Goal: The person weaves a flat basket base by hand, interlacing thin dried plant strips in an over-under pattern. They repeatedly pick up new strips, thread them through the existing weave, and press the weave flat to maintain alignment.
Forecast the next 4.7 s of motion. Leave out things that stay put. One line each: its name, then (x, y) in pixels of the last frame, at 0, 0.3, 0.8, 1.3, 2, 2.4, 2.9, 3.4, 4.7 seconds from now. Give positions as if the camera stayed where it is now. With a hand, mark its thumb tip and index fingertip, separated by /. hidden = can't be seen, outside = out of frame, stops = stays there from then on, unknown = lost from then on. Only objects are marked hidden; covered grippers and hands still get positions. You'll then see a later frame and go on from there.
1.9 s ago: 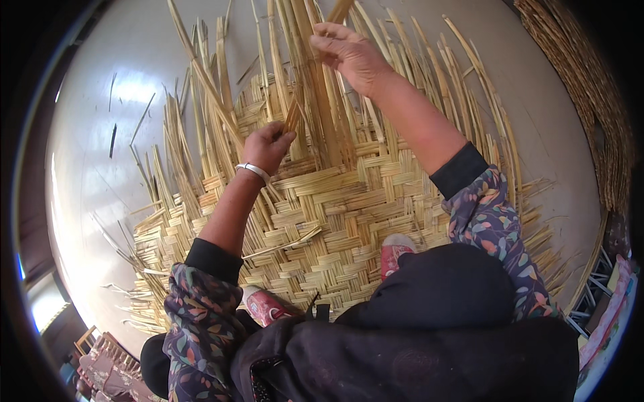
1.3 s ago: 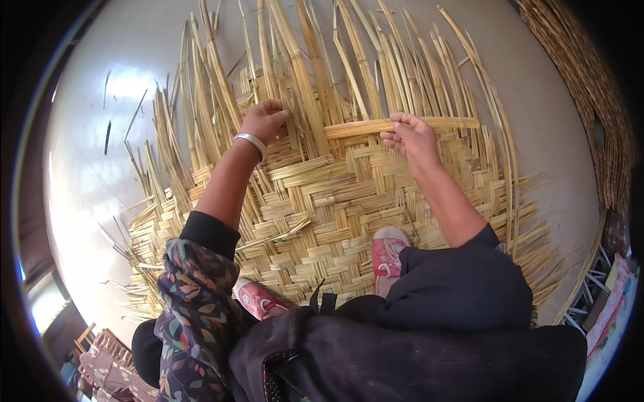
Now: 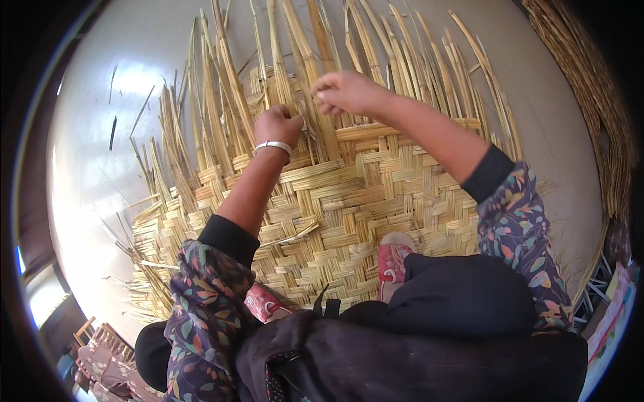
split yellowish reed strip: (279, 65) (266, 67) (271, 68) (270, 74) (278, 84) (277, 77) (267, 58) (276, 72) (293, 76)
left hand: (299, 118)/(292, 119) (298, 121)/(297, 119) (294, 117)/(291, 115) (300, 127)/(296, 129) (308, 137)/(295, 139) (306, 136)/(294, 138) (304, 138)/(294, 138) (304, 137)/(299, 136) (297, 144)/(289, 138)
right hand: (316, 97)/(313, 97) (276, 92)/(283, 94) (279, 103)/(288, 91) (282, 103)/(290, 93) (282, 95)/(297, 93) (284, 93)/(298, 91) (277, 79)/(279, 73) (284, 109)/(293, 106) (333, 117)/(349, 118)

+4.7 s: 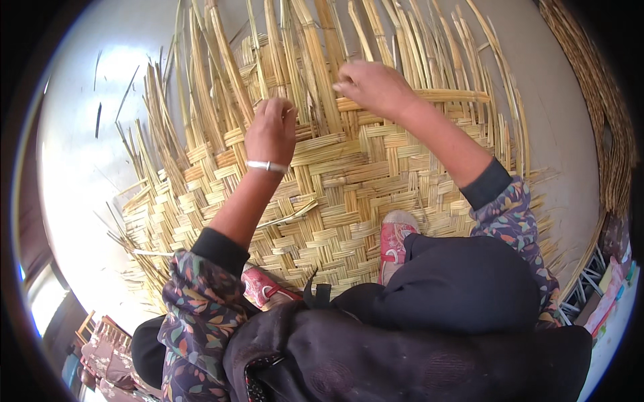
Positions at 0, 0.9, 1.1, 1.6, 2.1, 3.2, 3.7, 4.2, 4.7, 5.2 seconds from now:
short flat golden reed strip: (394, 97) (410, 99) (414, 98) (410, 67) (360, 32) (331, 21) (334, 23) (334, 22) (327, 25) (378, 33)
long pale reed strip with bent tip: (363, 42) (363, 42) (363, 42) (363, 42) (361, 47) (355, 32) (351, 29) (353, 32) (358, 30) (343, 25)
left hand: (295, 116)/(286, 110) (321, 123)/(319, 102) (358, 112)/(348, 94) (363, 98)/(344, 100) (355, 88)/(339, 95) (343, 87)/(328, 101) (345, 88)/(329, 100) (345, 87)/(329, 99) (345, 85)/(329, 98) (348, 102)/(341, 97)
right hand: (334, 87)/(352, 89) (365, 98)/(370, 95) (387, 93)/(388, 90) (396, 91)/(392, 87) (353, 71)/(358, 63) (343, 68)/(342, 66) (342, 77)/(338, 73) (349, 87)/(345, 78) (353, 86)/(360, 80) (356, 93)/(352, 80)

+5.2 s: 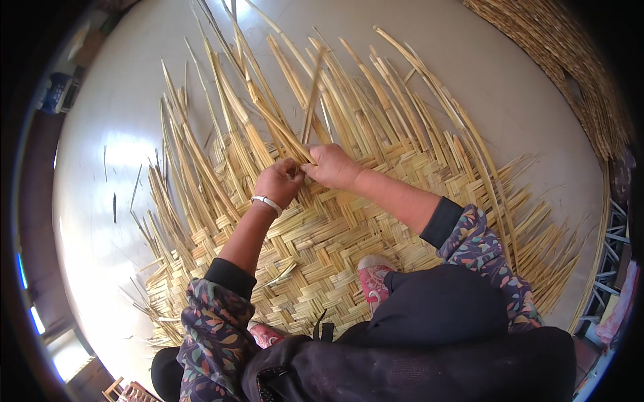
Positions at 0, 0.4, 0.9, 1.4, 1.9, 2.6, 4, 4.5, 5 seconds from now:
short flat golden reed strip: (310, 109) (326, 115) (296, 106) (354, 128) (368, 141) (366, 141) (370, 133) (327, 118) (321, 118)
long pale reed strip with bent tip: (272, 119) (271, 122) (274, 119) (279, 121) (283, 113) (295, 120) stops
left hand: (302, 175)/(298, 172) (296, 167)/(293, 164) (292, 169)/(290, 170) (297, 166)/(298, 163) (305, 174)/(306, 168) (298, 196)/(293, 175) (354, 155)/(337, 157) (342, 146)/(331, 151) (338, 146)/(327, 155)
right hand: (303, 167)/(299, 156) (304, 167)/(298, 156) (306, 167)/(301, 158) (306, 167)/(299, 159) (314, 152)/(319, 147) (332, 159)/(347, 151) (373, 134)/(371, 143) (352, 130)/(357, 126) (344, 132)/(343, 127)

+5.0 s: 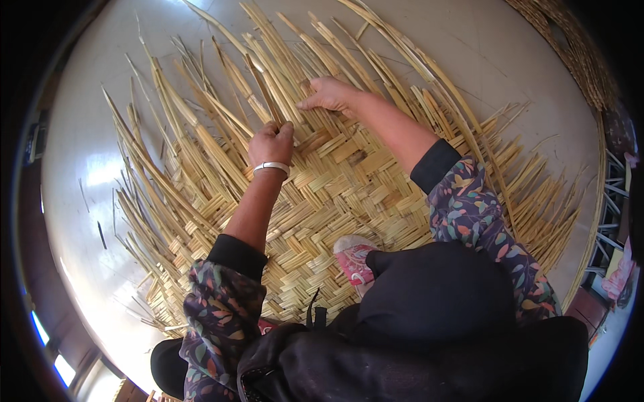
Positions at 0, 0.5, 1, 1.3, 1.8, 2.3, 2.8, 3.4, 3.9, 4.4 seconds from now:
short flat golden reed strip: (267, 97) (303, 110) (335, 110) (336, 111) (329, 124) (323, 137) (323, 137) (347, 113) (334, 90) (317, 94)
bunch of flat straw-colored reed strips: hidden hidden hidden hidden hidden (319, 54) (319, 54) (319, 54) (315, 47) (317, 37)
left hand: (290, 124)/(282, 134) (299, 131)/(293, 132) (287, 122)/(282, 114) (294, 109)/(281, 105) (285, 113)/(276, 111) (309, 147)/(299, 127) (313, 150)/(302, 132) (356, 112)/(342, 112) (346, 99)/(330, 105) (327, 98)/(314, 97)
right hand: (295, 107)/(295, 101) (315, 85)/(309, 80) (344, 101)/(343, 98) (345, 101)/(343, 98) (345, 103)/(343, 102) (342, 107)/(341, 104) (343, 108)/(341, 106) (373, 99)/(366, 94) (351, 70)/(352, 68) (337, 71)/(331, 69)

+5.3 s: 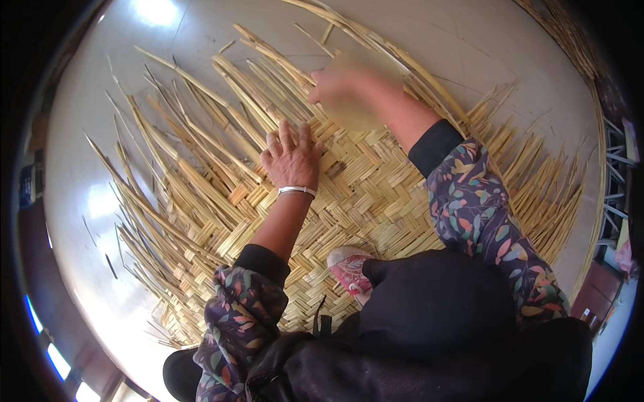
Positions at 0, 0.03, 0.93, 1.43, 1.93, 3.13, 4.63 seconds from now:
long pale reed strip with bent tip: (217, 147) (217, 147) (217, 147) (180, 153) (166, 166) (194, 186) (234, 106)
bunch of flat straw-colored reed strips: (279, 60) (278, 61) (279, 76) (279, 76) (279, 76) (279, 76) hidden
left hand: (318, 145)/(303, 125) (318, 146)/(304, 125) (263, 178)/(254, 165) (262, 182)/(255, 171) (255, 179)/(255, 180) (236, 192)/(234, 188) (250, 189)/(246, 186)
right hand: (312, 102)/(311, 96) (312, 103)/(312, 97) (319, 95)/(316, 72) (311, 163)/(301, 146) (311, 163)/(302, 146) (282, 176)/(274, 149) (246, 165)/(243, 160)

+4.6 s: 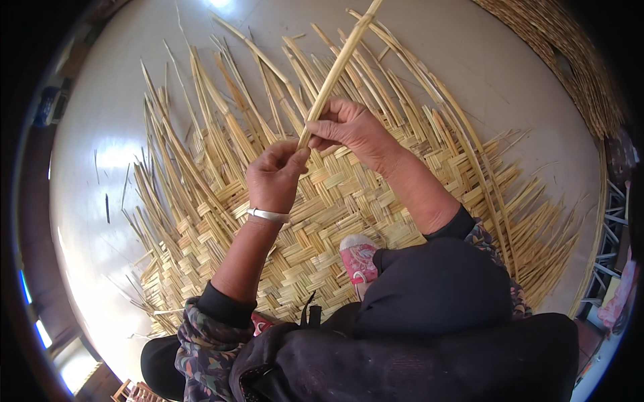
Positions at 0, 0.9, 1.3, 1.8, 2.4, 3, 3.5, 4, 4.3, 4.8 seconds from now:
long pale reed strip with bent tip: (340, 65) (328, 99) (323, 103) (317, 91) (325, 94) (288, 96) (266, 108) (262, 94) (264, 95) (267, 90)
left hand: (303, 149)/(298, 147) (316, 182)/(314, 189) (311, 179)/(311, 183) (303, 182)/(301, 169) (308, 177)/(303, 172) (308, 176)/(303, 171) (298, 157)/(293, 150) (294, 128)/(290, 132) (295, 129)/(292, 133) (288, 132)/(284, 127)
right hand: (313, 123)/(309, 120) (317, 123)/(319, 122) (306, 172)/(307, 170) (308, 151)/(308, 149) (310, 157)/(311, 149) (309, 160)/(304, 153) (310, 159)/(310, 156) (306, 155)/(306, 151) (307, 157)/(311, 152) (310, 154)/(309, 146)

